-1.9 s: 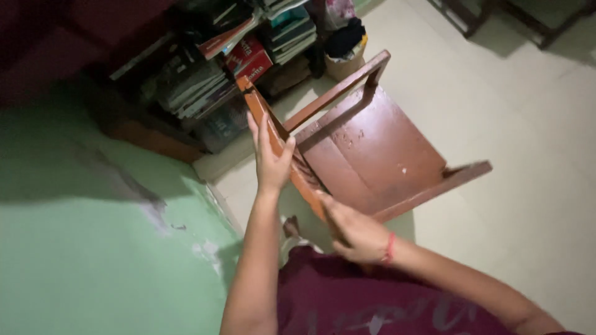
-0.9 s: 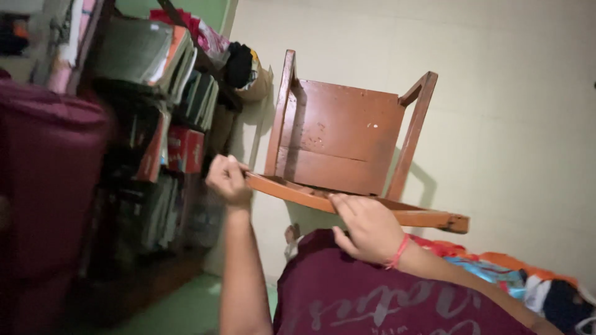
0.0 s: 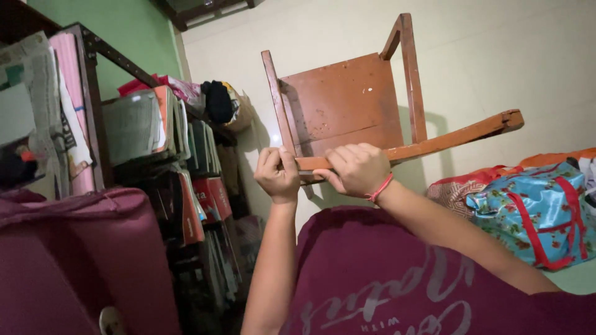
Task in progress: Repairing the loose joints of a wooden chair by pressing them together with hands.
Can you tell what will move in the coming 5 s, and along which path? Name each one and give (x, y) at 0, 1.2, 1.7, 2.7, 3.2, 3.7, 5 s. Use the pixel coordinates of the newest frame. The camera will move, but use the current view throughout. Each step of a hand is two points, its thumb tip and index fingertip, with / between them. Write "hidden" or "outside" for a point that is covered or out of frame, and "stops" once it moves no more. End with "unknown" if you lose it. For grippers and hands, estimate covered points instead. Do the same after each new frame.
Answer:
brown wooden armchair: (348, 126) (348, 113) (351, 113) (352, 97) (363, 92) (387, 91) (366, 104)
left hand: (283, 147)/(287, 158) (259, 120)/(266, 128) (322, 129)/(316, 122) (406, 132)/(377, 129) (417, 125)/(386, 122) (403, 136)/(386, 129) (277, 132)/(280, 149)
right hand: (316, 172)/(332, 156) (294, 146)/(309, 136) (456, 106)/(461, 114) (474, 88)/(468, 96) (483, 78)/(476, 87) (484, 86)/(480, 92) (362, 146)/(369, 127)

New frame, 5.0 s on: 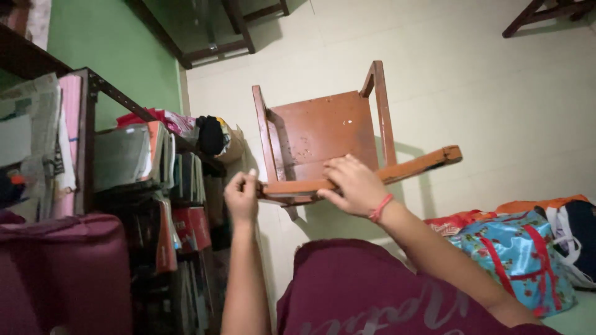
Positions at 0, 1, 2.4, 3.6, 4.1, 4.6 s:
brown wooden armchair: (330, 154) (302, 135) (330, 156) (329, 137) (331, 127) (337, 132)
left hand: (252, 173)/(254, 187) (248, 149)/(254, 163) (312, 119)/(304, 118) (402, 156)/(371, 149) (409, 142)/(385, 133) (410, 142)/(387, 132)
right hand: (322, 191)/(329, 175) (297, 177)/(314, 164) outside (427, 122)/(419, 133) (438, 109)/(426, 117) (438, 105)/(427, 114)

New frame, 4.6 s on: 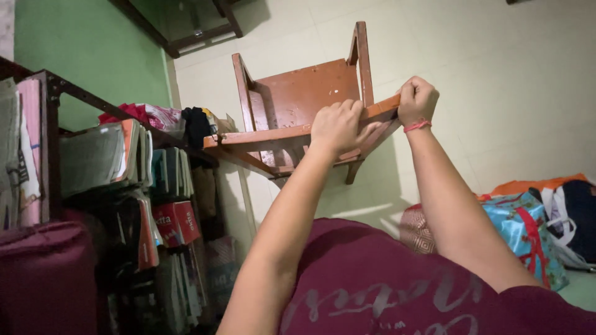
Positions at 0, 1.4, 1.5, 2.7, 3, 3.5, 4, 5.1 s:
brown wooden armchair: (305, 116) (286, 92) (285, 88) (295, 99) (297, 103) (302, 106) (316, 105) (326, 75)
left hand: (378, 125)/(356, 114) (206, 90)/(215, 110) (204, 85)/(212, 105) (221, 81)/(211, 81) (375, 107)/(357, 99) (370, 123)/(349, 118) (368, 119)/(350, 113) (346, 47)/(328, 53)
right hand: (410, 83)/(401, 93) (255, 122)/(282, 118) (254, 117)/(280, 113) (343, 81)/(368, 91) (380, 85)/(375, 95) (379, 95)/(373, 107) (375, 94)/(369, 107) (377, 60)/(372, 55)

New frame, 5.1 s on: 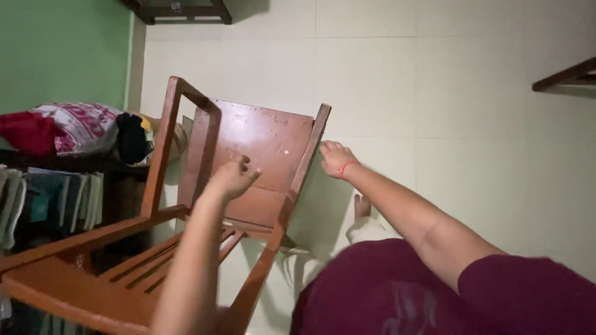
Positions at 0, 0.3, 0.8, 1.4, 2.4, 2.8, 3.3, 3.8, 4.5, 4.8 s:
brown wooden armchair: (228, 195) (246, 177) (250, 183) (244, 178) (226, 208) (184, 260) (131, 245) (39, 248) (56, 273) (79, 277)
left hand: (262, 169)/(248, 158) (312, 167)/(297, 164) (330, 191)/(301, 169) (329, 199)/(305, 174) (283, 264)/(263, 236) (124, 299)/(88, 299) (85, 207)/(47, 208) (74, 183)/(50, 161) (162, 275)/(156, 258) (194, 267)/(180, 258)
right hand: (323, 160)/(321, 148) (327, 132)/(312, 113) (328, 132)/(321, 130) (345, 143)/(335, 139) (265, 234)/(253, 214) (176, 285)/(163, 257) (137, 276)/(104, 233) (123, 284)/(118, 241) (207, 278)/(210, 276) (216, 263)/(220, 273)

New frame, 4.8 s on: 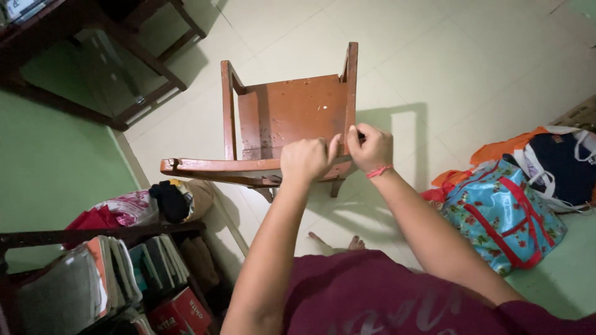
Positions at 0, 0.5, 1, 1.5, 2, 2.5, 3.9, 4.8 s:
brown wooden armchair: (291, 135) (288, 125) (278, 129) (273, 130) (262, 115) (256, 104) (253, 104) (274, 91)
left hand: (339, 138)/(320, 157) (346, 125)/(326, 146) (347, 129)/(333, 134) (187, 141)/(184, 140) (182, 120)/(188, 140) (182, 106)/(184, 127) (221, 104)/(214, 106) (340, 122)/(325, 116)
right hand: (352, 126)/(357, 138) (361, 111)/(364, 123) (368, 108)/(369, 117) (228, 182)/(227, 147) (216, 158)/(232, 146) (211, 142)/(228, 132) (280, 110)/(292, 117) (349, 90)/(348, 103)

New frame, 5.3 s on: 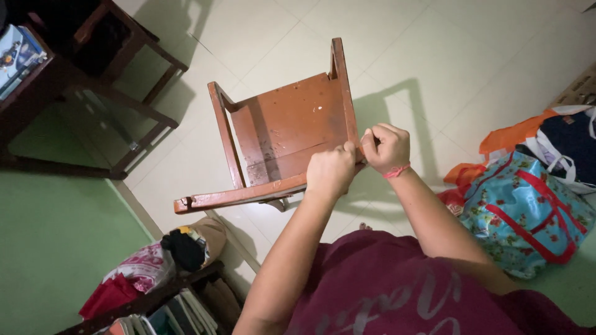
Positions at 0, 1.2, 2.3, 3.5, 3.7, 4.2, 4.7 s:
brown wooden armchair: (289, 143) (282, 166) (247, 148) (258, 150) (264, 146) (276, 136) (283, 127)
left hand: (360, 161)/(345, 156) (217, 183)/(208, 183) (172, 157)/(180, 175) (226, 162)/(200, 160) (335, 173)/(309, 151) (337, 155)/(322, 149) (343, 144)/(326, 142)
right hand: (369, 130)/(378, 143) (341, 151)/(344, 149) (201, 187)/(197, 168) (332, 146)/(342, 147) (344, 138)/(350, 143) (345, 127)/(351, 133) (349, 118)/(353, 124)

